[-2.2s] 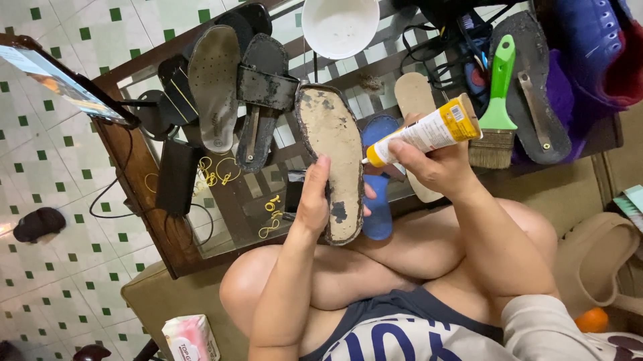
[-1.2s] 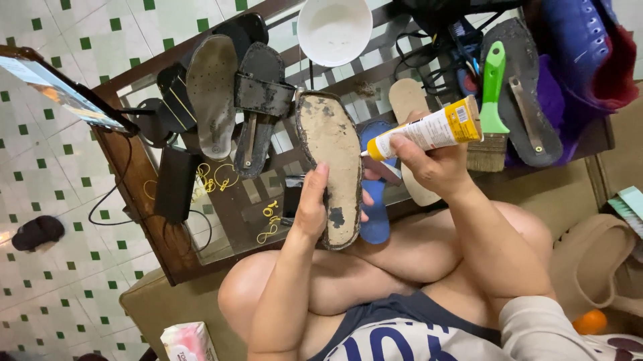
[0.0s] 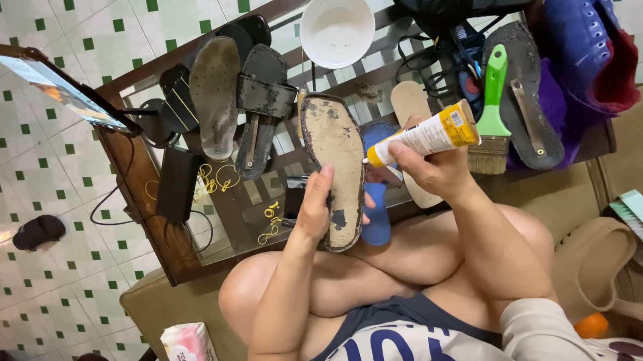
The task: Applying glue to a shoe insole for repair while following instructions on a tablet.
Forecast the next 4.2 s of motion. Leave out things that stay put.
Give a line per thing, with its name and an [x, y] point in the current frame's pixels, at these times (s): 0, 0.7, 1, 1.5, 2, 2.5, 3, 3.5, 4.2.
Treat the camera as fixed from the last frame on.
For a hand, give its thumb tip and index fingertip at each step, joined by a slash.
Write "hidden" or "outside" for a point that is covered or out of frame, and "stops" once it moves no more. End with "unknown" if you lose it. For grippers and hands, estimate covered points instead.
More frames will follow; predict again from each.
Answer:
worn beige insole with peeling black edge: [338, 168] [345, 173] [351, 175] [372, 181] [371, 179] [378, 182] [378, 180] [367, 175] [361, 173]
yellow and white glue tube: [424, 136] [438, 125] [440, 123] [449, 122] [452, 120] [451, 124] [449, 124] [439, 130] [432, 130]
left hand: [328, 167]/[367, 192] [325, 163]/[389, 180] [332, 172]/[392, 180] [350, 185]/[400, 185] [353, 193]/[391, 171] [363, 198]/[398, 173] [363, 195]/[400, 176] [354, 193]/[387, 165] [347, 187]/[381, 157]
right hand: [395, 149]/[402, 140] [408, 135]/[424, 118] [412, 132]/[428, 117] [416, 128]/[444, 109] [420, 123]/[445, 104] [418, 125]/[442, 107] [415, 130]/[437, 110] [411, 138]/[427, 121] [406, 145]/[417, 123]

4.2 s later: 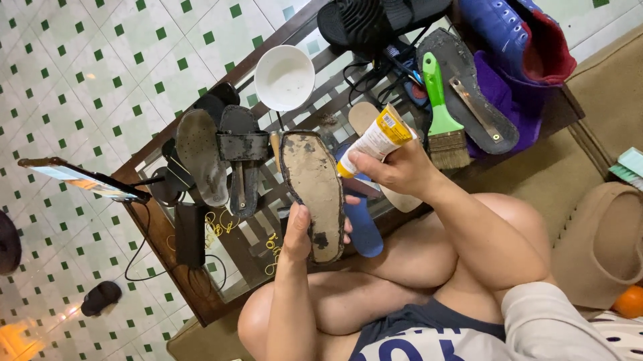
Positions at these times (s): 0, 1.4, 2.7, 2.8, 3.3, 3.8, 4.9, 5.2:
worn beige insole with peeling black edge: [316, 194] [314, 193] [314, 194] [315, 194] [319, 196] [320, 196] [289, 221] [276, 242]
yellow and white glue tube: [376, 141] [371, 143] [358, 142] [360, 141] [362, 133] [358, 130] [383, 134] [373, 160]
left hand: [303, 208]/[335, 176] [302, 208]/[337, 182] [304, 217]/[338, 189] [305, 218]/[339, 191] [308, 216]/[343, 188] [307, 215]/[344, 188] [270, 222]/[319, 210] [248, 239]/[315, 228]
right hand: [357, 160]/[361, 138] [357, 157]/[361, 138] [364, 151]/[376, 130] [365, 150]/[380, 127] [362, 140]/[382, 116] [359, 141]/[369, 128] [419, 93]/[391, 104] [407, 110]/[395, 116]

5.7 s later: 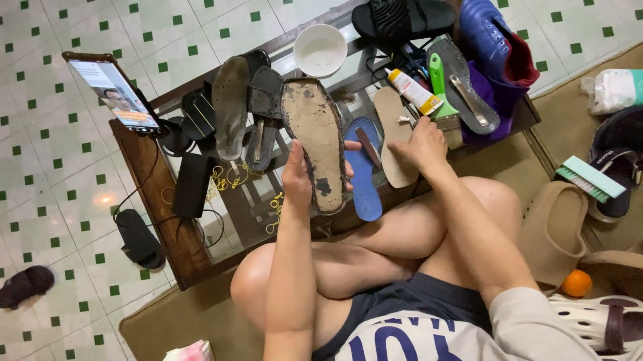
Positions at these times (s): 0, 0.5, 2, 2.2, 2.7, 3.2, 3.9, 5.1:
worn beige insole with peeling black edge: [316, 143] [316, 136] [311, 106] [311, 103] [309, 95] [317, 90] [321, 148] [327, 146]
insole with beige side and worn blue side: [395, 137] [423, 143] [353, 162] [349, 161] [342, 154] [345, 148] [342, 138] [335, 141]
left hand: [294, 140]/[346, 136] [287, 131]/[343, 128] [313, 154]/[349, 137] [316, 161]/[347, 127] [331, 161]/[349, 124] [336, 161]/[344, 123] [329, 148]/[343, 112] [354, 162]/[353, 140]
right hand: [391, 144]/[419, 128] [422, 140]/[420, 110] [371, 158]/[367, 129] [368, 159]/[367, 129] [364, 156]/[363, 125] [365, 149]/[363, 116] [357, 139]/[358, 110] [342, 140]/[348, 113]

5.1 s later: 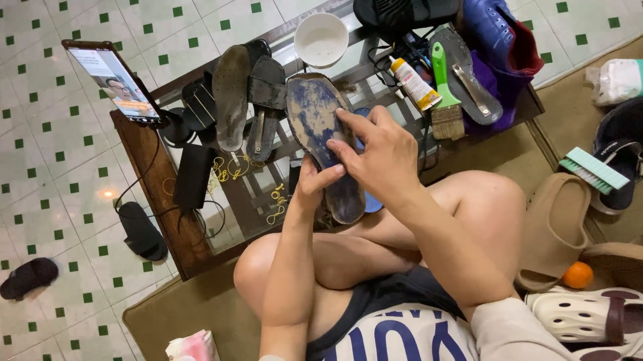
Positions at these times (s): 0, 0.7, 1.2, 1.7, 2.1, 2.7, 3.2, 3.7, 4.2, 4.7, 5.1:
insole with beige side and worn blue side: [325, 143] [308, 140] [307, 139] [308, 144] [310, 145] [311, 151] [309, 151] [311, 151] [319, 152] stops
left hand: [344, 166]/[344, 142] [335, 151]/[341, 143] [330, 155]/[342, 144] [320, 153]/[344, 144] [312, 157]/[348, 126] [318, 167]/[330, 112] [317, 165]/[327, 120] [322, 167]/[340, 143] [328, 169]/[349, 148] [339, 173]/[353, 152] [332, 170]/[355, 155]
right hand: [331, 142]/[338, 113] [355, 180]/[356, 165] [350, 181]/[349, 168] [354, 187]/[343, 175] [352, 171]/[345, 166] [341, 154]/[342, 149] [340, 151]/[340, 152] [338, 139]/[336, 134] [350, 139]/[346, 144] [349, 125]/[352, 130] [351, 127]/[353, 130]

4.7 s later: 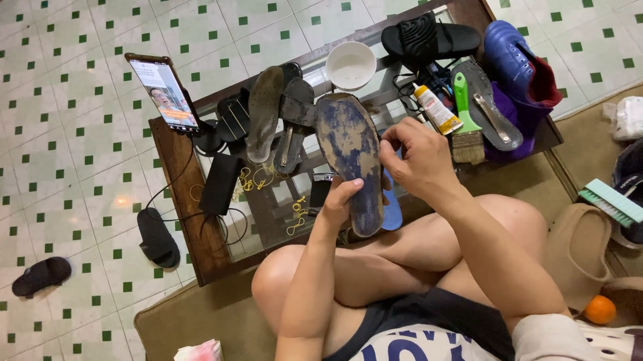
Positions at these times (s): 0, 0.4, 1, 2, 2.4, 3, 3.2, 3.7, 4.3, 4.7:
worn beige insole with peeling black edge: [354, 161] [354, 162] [356, 164] [368, 169] [377, 155] [381, 151] [382, 151] [382, 157] [391, 158] [394, 154]
insole with beige side and worn blue side: [353, 161] [354, 162] [355, 165] [368, 172] [377, 157] [381, 152] [382, 153] [382, 159] [391, 160] [394, 156]
left hand: [367, 184]/[381, 165] [361, 181]/[384, 168] [373, 179]/[396, 169] [371, 155]/[399, 181] [382, 148]/[404, 169] [372, 138]/[405, 160] [375, 140]/[407, 158] [379, 148]/[402, 166] [383, 154]/[403, 156] [386, 146]/[401, 160]
right hand: [381, 139]/[383, 143] [382, 141]/[384, 144] [386, 138]/[387, 138] [389, 138]/[390, 140] [395, 118]/[398, 125] [397, 106]/[397, 111] [399, 111]/[400, 117] [394, 118]/[395, 115] [395, 120]/[389, 117] [387, 124]/[385, 114]

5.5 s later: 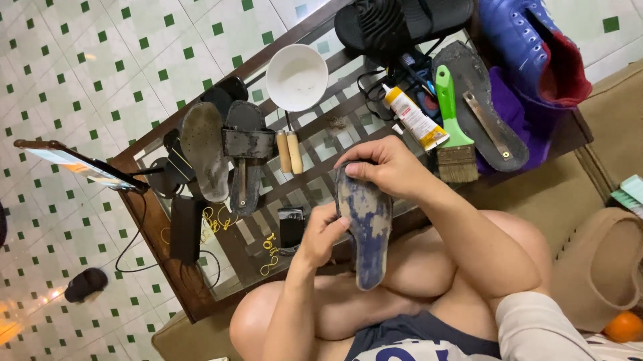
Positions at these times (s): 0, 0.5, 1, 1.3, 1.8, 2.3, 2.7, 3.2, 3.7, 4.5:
worn beige insole with peeling black edge: [366, 220] [350, 204] [347, 224] [349, 232] [344, 230] [326, 220] [327, 217] [347, 203] [343, 201] [328, 191]
insole with beige side and worn blue side: [367, 222] [351, 206] [348, 226] [351, 235] [345, 233] [328, 222] [329, 219] [350, 205] [345, 202] [331, 193]
left hand: [349, 219]/[353, 226] [326, 203]/[332, 210] [322, 188]/[327, 200] [316, 191]/[320, 201] [311, 192]/[313, 202] [284, 186]/[297, 196] [281, 188]/[294, 196] [308, 193]/[314, 178] [322, 212]/[313, 178] [318, 204]/[293, 178]
right hand: [344, 170]/[337, 164] [339, 164]/[339, 159] [328, 180]/[323, 182] [331, 181]/[331, 190] [328, 183]/[327, 196] [328, 195]/[327, 199] [325, 191]/[328, 200] [338, 159]/[344, 176] [338, 159]/[338, 175] [324, 188]/[324, 162]

